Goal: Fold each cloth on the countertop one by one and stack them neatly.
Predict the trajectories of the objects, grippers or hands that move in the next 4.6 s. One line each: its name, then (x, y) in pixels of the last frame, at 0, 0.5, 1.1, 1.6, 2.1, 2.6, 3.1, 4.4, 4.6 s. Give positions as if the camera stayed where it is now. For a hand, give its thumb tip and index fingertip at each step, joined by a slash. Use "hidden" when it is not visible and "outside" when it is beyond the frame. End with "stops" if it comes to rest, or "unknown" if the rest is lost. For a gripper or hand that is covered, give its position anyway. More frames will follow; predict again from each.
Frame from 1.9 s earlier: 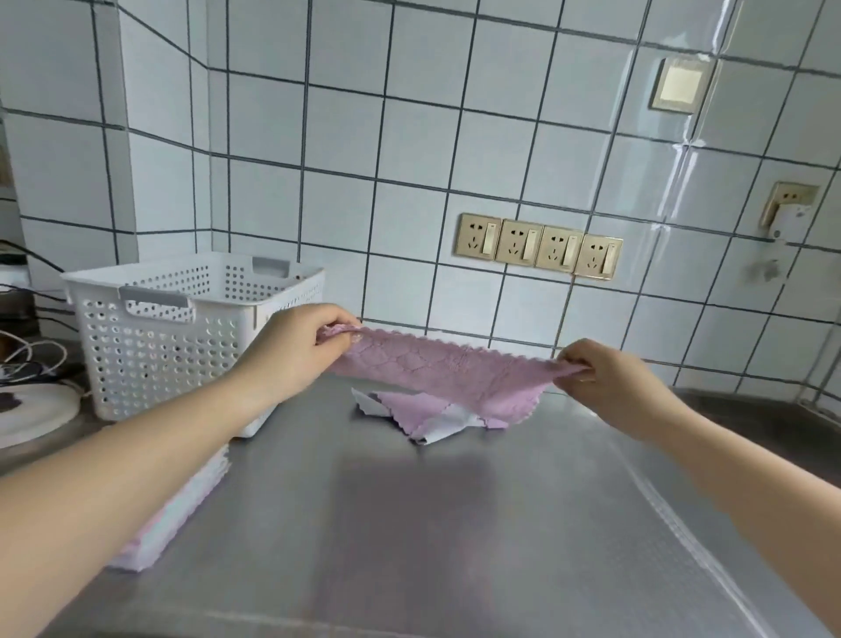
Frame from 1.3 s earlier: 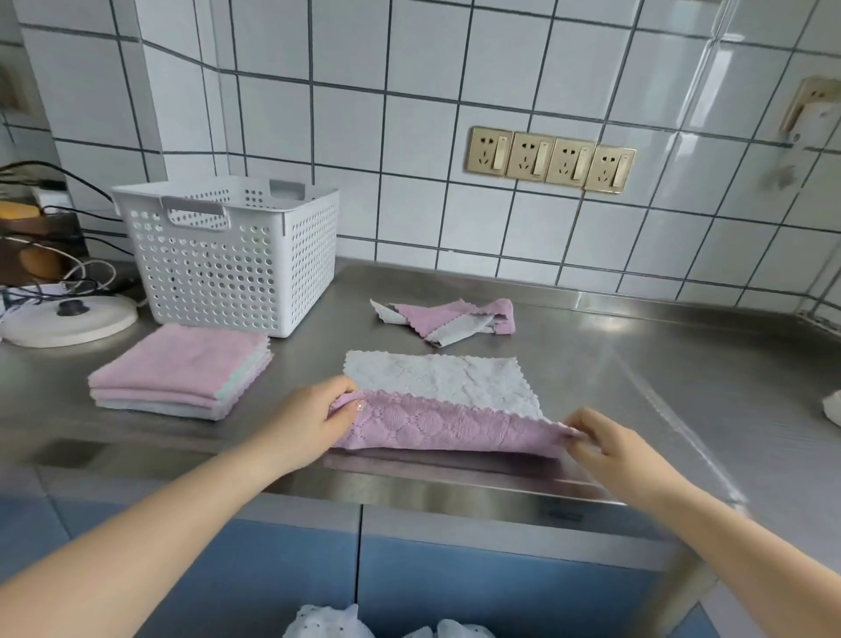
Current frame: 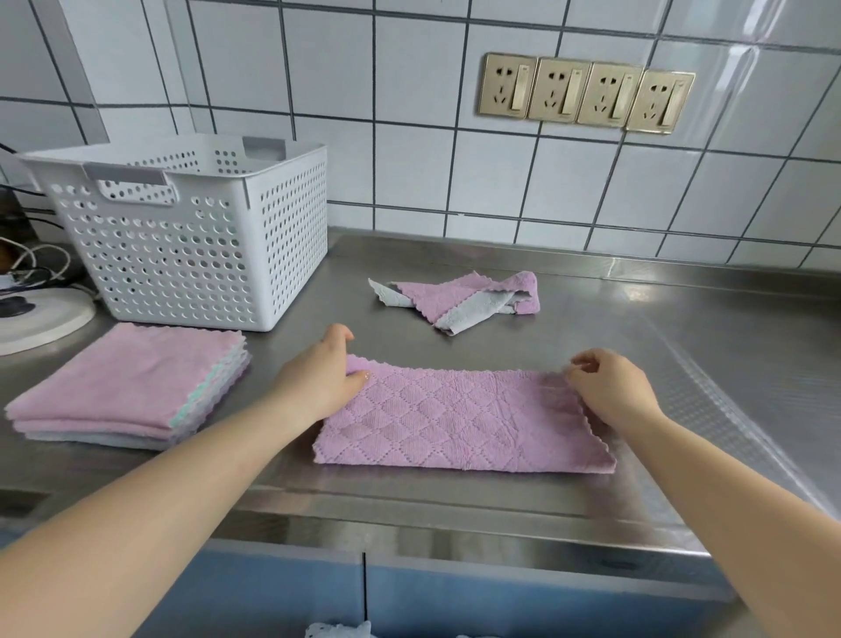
pink and grey cloth: (463, 418) (455, 412) (465, 418) (463, 449) (438, 481) (440, 487) (438, 377) (437, 394) (432, 393)
left hand: (364, 368)/(346, 336) (437, 408)/(431, 368) (464, 454)/(475, 422) (413, 481)/(426, 482) (358, 461)/(395, 439) (368, 490)/(417, 433) (402, 359)/(363, 310) (417, 384)/(406, 348) (418, 381)/(398, 341)
right hand: (568, 367)/(569, 365) (458, 416)/(457, 379) (502, 391)/(491, 384) (487, 397)/(459, 395) (511, 458)/(469, 432) (521, 519)/(488, 497) (484, 355)/(501, 379) (444, 385)/(458, 357) (445, 384)/(466, 355)

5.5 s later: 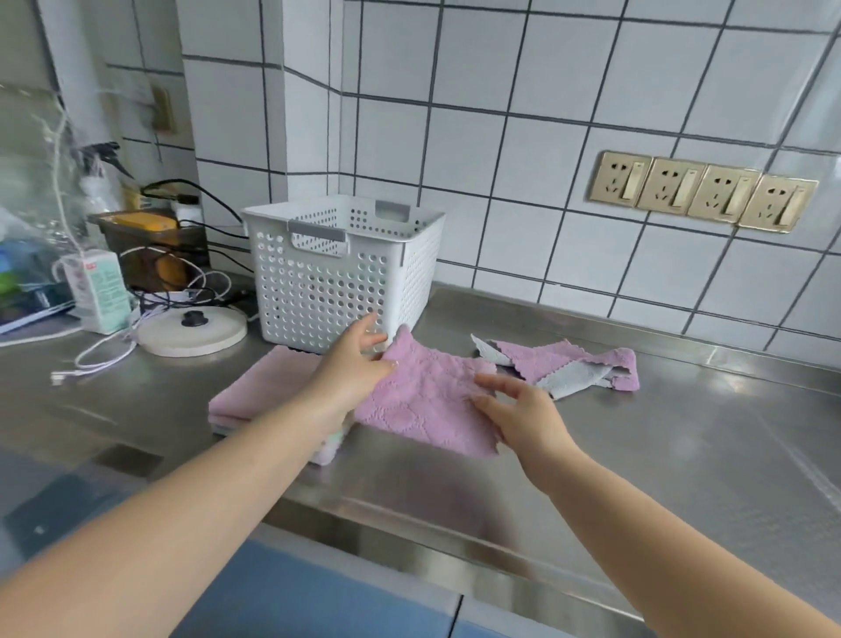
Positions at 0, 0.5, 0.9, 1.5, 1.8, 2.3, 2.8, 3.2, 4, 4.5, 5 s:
pink and grey cloth: (431, 395) (290, 369) (292, 377) (297, 404) (290, 379) stops
pink and grey cloth: (562, 366) (562, 366) (562, 366) (562, 366) (562, 366) (553, 359) (546, 353) (567, 317) (571, 281) (568, 409) (582, 485)
left hand: (390, 362)/(373, 307) (259, 345)/(257, 297) (259, 352)/(261, 311) (314, 369)/(321, 343) (366, 354)/(380, 346) (481, 355)/(479, 345) (486, 322)/(491, 313) (485, 259)/(492, 253) (495, 203)/(496, 198) (457, 393)/(467, 391) (470, 458)/(468, 460)
right hand: (473, 394)/(472, 379) (335, 372)/(344, 354) (333, 375)/(341, 362) (314, 383)/(334, 359) (384, 373)/(392, 366) (535, 395)/(532, 382) (596, 360)/(597, 358) (667, 320)/(674, 326) (726, 241)/(718, 244) (693, 457)/(689, 457) (737, 539)/(735, 538)

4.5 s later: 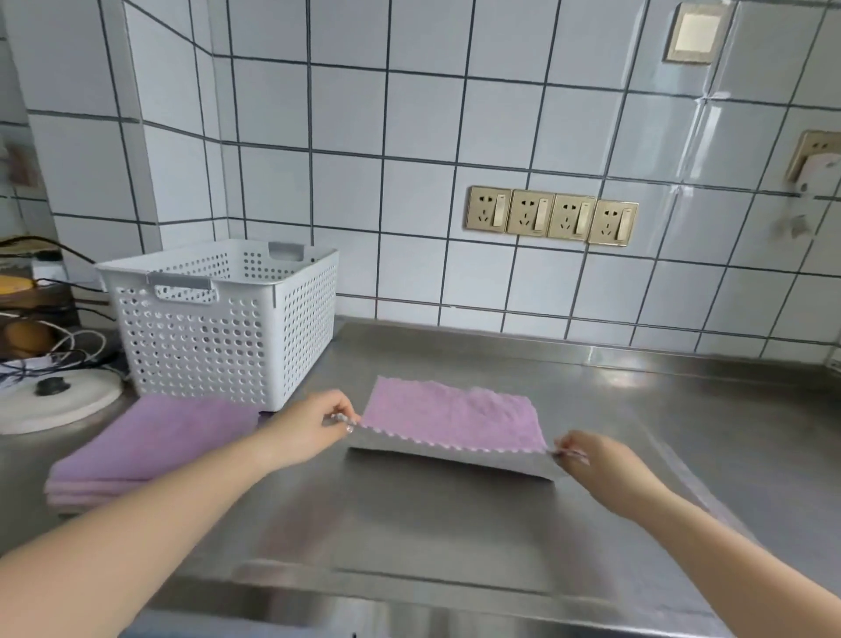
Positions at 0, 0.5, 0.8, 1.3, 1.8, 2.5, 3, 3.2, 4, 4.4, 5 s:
pink and grey cloth: (451, 428) (460, 506) (465, 509) (462, 482) (460, 485) (456, 482) (449, 471) (450, 481) (449, 545) (443, 582) (447, 470)
left hand: (344, 428)/(350, 425) (349, 493)/(347, 495) (362, 450)/(362, 442) (364, 423)/(363, 409) (370, 423)/(367, 389) (424, 470)/(414, 433) (468, 550)/(460, 539) (447, 546)/(446, 541) (375, 577)/(417, 515) (351, 613)/(407, 550) (404, 464)/(385, 414)
right hand: (556, 455)/(557, 455) (588, 524)/(588, 524) (579, 493)/(588, 496) (547, 446)/(556, 454) (544, 427)/(552, 420) (480, 481)/(492, 448) (469, 462)/(448, 454) (466, 465)/(442, 458) (533, 566)/(478, 529) outside/(482, 573) (484, 461)/(497, 485)

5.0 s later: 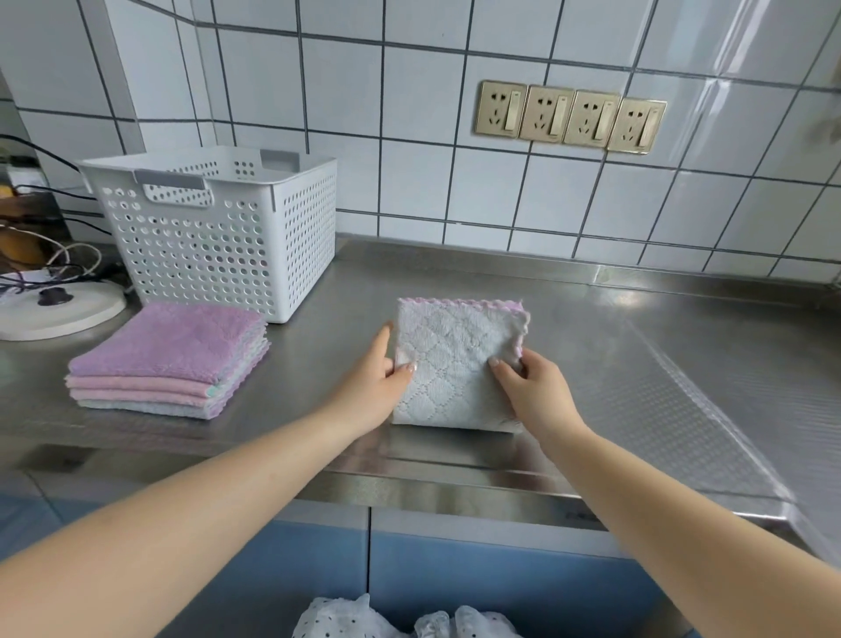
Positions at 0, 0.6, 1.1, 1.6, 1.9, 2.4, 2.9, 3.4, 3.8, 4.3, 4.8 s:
pink and grey cloth: (457, 366) (454, 387) (448, 385) (445, 387) (447, 387) (436, 380) (228, 314) (184, 322) (185, 329) (191, 357) (195, 351)
left hand: (414, 363)/(394, 318) (411, 367)/(423, 356) (431, 376)/(438, 352) (427, 378)/(422, 347) (405, 374)/(398, 349) (386, 366)/(395, 335) (176, 299)/(185, 269) (130, 313)/(139, 286) (125, 315)/(142, 289) (184, 321)/(197, 301) (182, 328)/(181, 302)
right hand: (493, 360)/(504, 381) (489, 369)/(505, 353) (447, 377)/(440, 359) (446, 382)/(470, 355) (472, 390)/(495, 364) (484, 379)/(479, 350) (288, 321)/(296, 298) (243, 321)/(254, 298) (239, 319)/(251, 303) (192, 327)/(199, 312) (193, 337)/(235, 312)

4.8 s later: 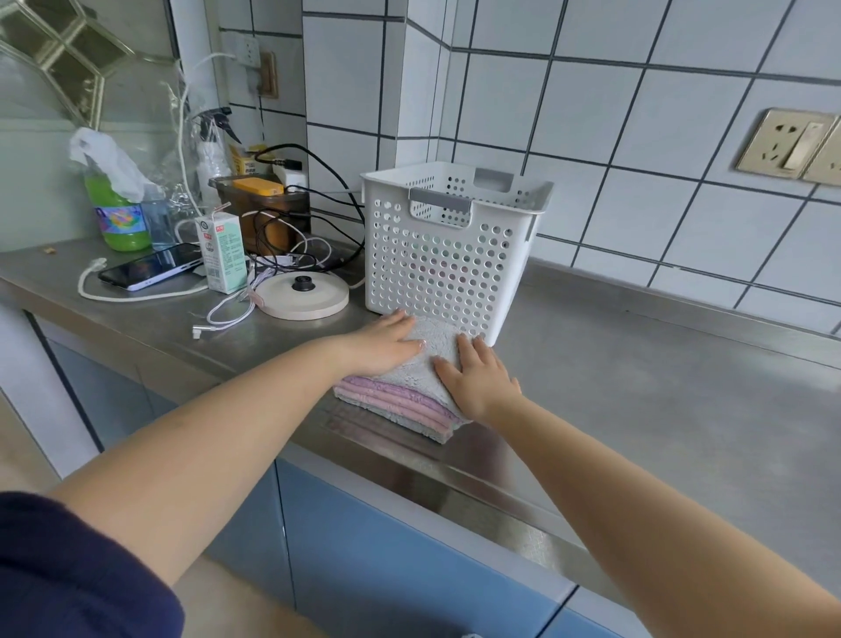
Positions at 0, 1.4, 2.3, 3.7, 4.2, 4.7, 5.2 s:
pink and grey cloth: (398, 395) (654, 381) (726, 204) hidden hidden hidden hidden
pink and grey cloth: (423, 364) (658, 341) (713, 171) (472, 202) (475, 209) (471, 210) (472, 220)
stack of folded cloths: (397, 409) (641, 397) (708, 236) (460, 236) (463, 248) (461, 256) (462, 263)
left hand: (422, 342)/(415, 313) (621, 337)/(621, 342) (727, 134)/(671, 167) (461, 184)/(442, 200) (455, 196)/(443, 179) (466, 211)/(462, 200) (464, 212)/(460, 200)
right hand: (431, 353)/(458, 332) (693, 339)/(657, 344) (752, 168)/(709, 195) (493, 199)/(490, 215) (491, 214)/(489, 233) (480, 217)/(499, 220) (479, 219)/(491, 239)

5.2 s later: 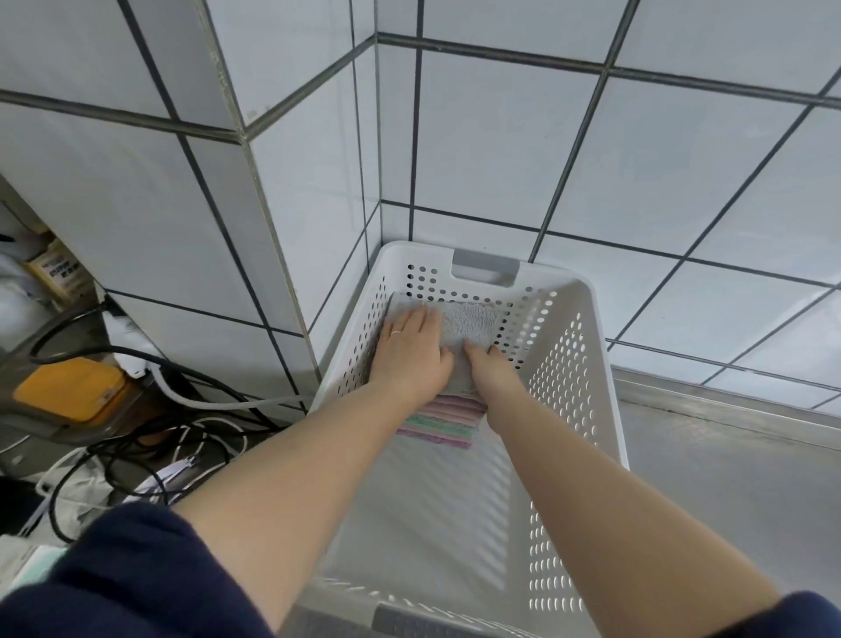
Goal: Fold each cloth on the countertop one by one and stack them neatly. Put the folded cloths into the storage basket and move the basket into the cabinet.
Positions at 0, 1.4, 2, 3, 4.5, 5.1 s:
pink and grey cloth: (456, 339) (435, 341) (427, 344) (427, 344) hidden hidden
stack of folded cloths: (449, 409) (435, 405) (434, 425) (434, 425) hidden hidden
left hand: (444, 341)/(432, 300) (417, 363)/(427, 379) (461, 378)/(463, 396) outside unknown
right hand: (467, 340)/(484, 343) (441, 358)/(474, 351) (558, 382)/(558, 361) outside unknown

